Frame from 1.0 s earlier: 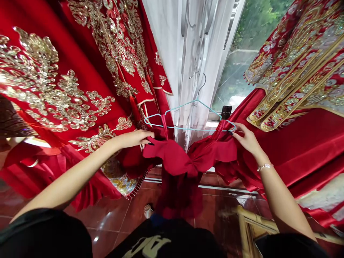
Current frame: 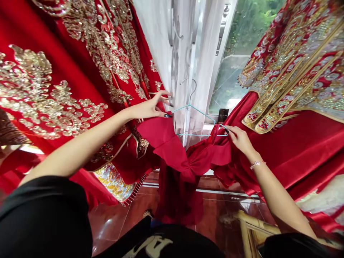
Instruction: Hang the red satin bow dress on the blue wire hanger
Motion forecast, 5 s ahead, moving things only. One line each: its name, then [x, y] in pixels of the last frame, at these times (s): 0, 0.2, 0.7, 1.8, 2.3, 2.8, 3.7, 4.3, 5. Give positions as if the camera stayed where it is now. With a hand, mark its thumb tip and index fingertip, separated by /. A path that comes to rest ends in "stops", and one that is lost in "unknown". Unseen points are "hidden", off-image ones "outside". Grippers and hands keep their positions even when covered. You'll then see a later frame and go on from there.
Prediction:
right hand: [227, 132]/[221, 127] [229, 134]/[230, 123] [228, 137]/[231, 143] [253, 122]/[244, 109] unknown

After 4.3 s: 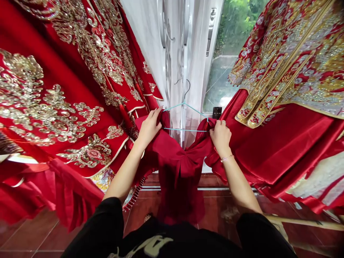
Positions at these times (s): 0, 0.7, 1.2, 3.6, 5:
red satin bow dress: [180, 162] [181, 164] [182, 165] [184, 181] [189, 186]
blue wire hanger: [184, 117] [182, 117] [182, 118] [165, 117] [158, 118]
left hand: [158, 124]/[162, 107] [156, 124]/[164, 108] [155, 125]/[160, 106] [142, 162]/[149, 158] [157, 198]/[162, 199]
right hand: [214, 129]/[215, 125] [219, 134]/[219, 131] [221, 136]/[221, 133] [216, 160]/[219, 157] [203, 134]/[200, 134]

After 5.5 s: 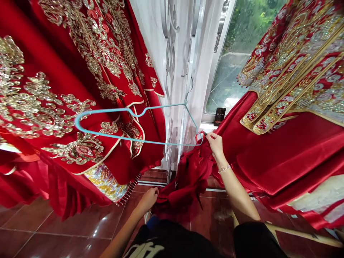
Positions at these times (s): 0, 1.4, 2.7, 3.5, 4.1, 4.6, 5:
red satin bow dress: [185, 186] [184, 205] [176, 203] [172, 201] [171, 211] [170, 200] [180, 195]
blue wire hanger: [159, 123] [184, 119] stops
left hand: [154, 195]/[159, 196] [160, 177]/[162, 175] [160, 184]/[165, 173] [174, 199]/[177, 203] [153, 195]/[155, 194] [130, 179]/[138, 168] [126, 178]/[131, 168]
right hand: [206, 134]/[204, 137] [220, 205]/[221, 207] [196, 186]/[201, 186] [185, 198]/[188, 198] [194, 196]/[194, 191] [231, 190]/[233, 181] [239, 157]/[242, 148]

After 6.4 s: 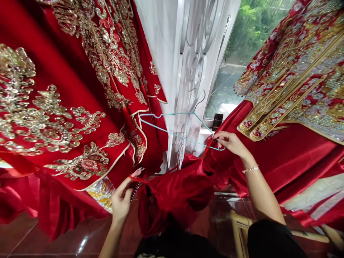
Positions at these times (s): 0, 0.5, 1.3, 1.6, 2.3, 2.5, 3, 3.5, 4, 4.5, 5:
red satin bow dress: [175, 193] [165, 189] [165, 194] [166, 191] [171, 191] [171, 191] [167, 194] [163, 191] [164, 184] [167, 183] [177, 183]
left hand: [133, 186]/[136, 176] [134, 136]/[143, 129] [122, 126]/[141, 133] [137, 121]/[151, 130] [148, 125]/[151, 124] [150, 169]/[152, 172] [134, 172]/[135, 172] [131, 142]/[131, 141] [134, 120]/[127, 112] [157, 129]/[168, 123] [157, 136]/[166, 126]
right hand: [213, 140]/[212, 140] [228, 140]/[219, 136] [230, 139]/[221, 136] [229, 139]/[220, 135] [223, 141]/[217, 138] [223, 140]/[216, 137] [219, 140]/[215, 139] [217, 140]/[213, 139] [214, 141]/[210, 142] [216, 140]/[211, 140] [219, 160]/[224, 151]

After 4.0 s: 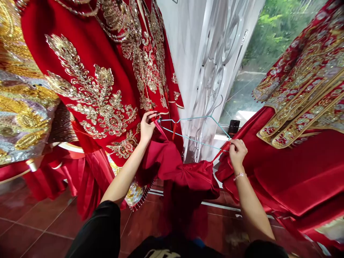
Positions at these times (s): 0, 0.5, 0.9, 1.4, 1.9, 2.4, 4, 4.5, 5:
red satin bow dress: [182, 179] [183, 179] [192, 180] [194, 181] [197, 176] [196, 181] [196, 178] [195, 179] [193, 175]
blue wire hanger: [202, 129] [207, 130] [209, 129] [210, 130] [210, 129] [209, 130] [210, 130] [206, 131] [205, 130]
left hand: [159, 120]/[154, 113] [177, 129]/[187, 124] [177, 135]/[185, 127] [179, 135]/[187, 129] [180, 133]/[188, 129] [178, 135]/[187, 129] [179, 135]/[188, 128] [178, 155]/[181, 156] unknown
right hand: [232, 144]/[227, 144] [234, 143]/[228, 143] [236, 164]/[243, 156] unknown

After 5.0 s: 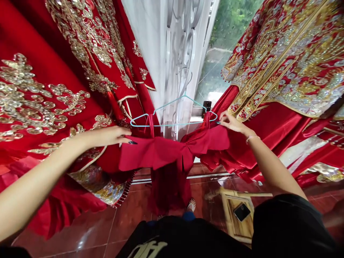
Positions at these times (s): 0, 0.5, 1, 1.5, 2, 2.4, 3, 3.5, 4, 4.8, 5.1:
red satin bow dress: [173, 159] [172, 154] [171, 151] [169, 151] [173, 151] [177, 158] [175, 157] [175, 151] [173, 153] [175, 155] [175, 155]
blue wire hanger: [180, 113] [183, 110] [187, 109] [186, 110] [186, 112] [186, 109] [184, 107] stops
right hand: [217, 124]/[220, 120] [217, 121]/[212, 120] [218, 118]/[213, 115] [216, 116]/[211, 114] [218, 125]/[215, 125] [223, 115]/[217, 108] [202, 101]/[197, 91] [247, 78]/[243, 58] [193, 115]/[198, 112] [205, 124]/[203, 108] [206, 123]/[205, 109]

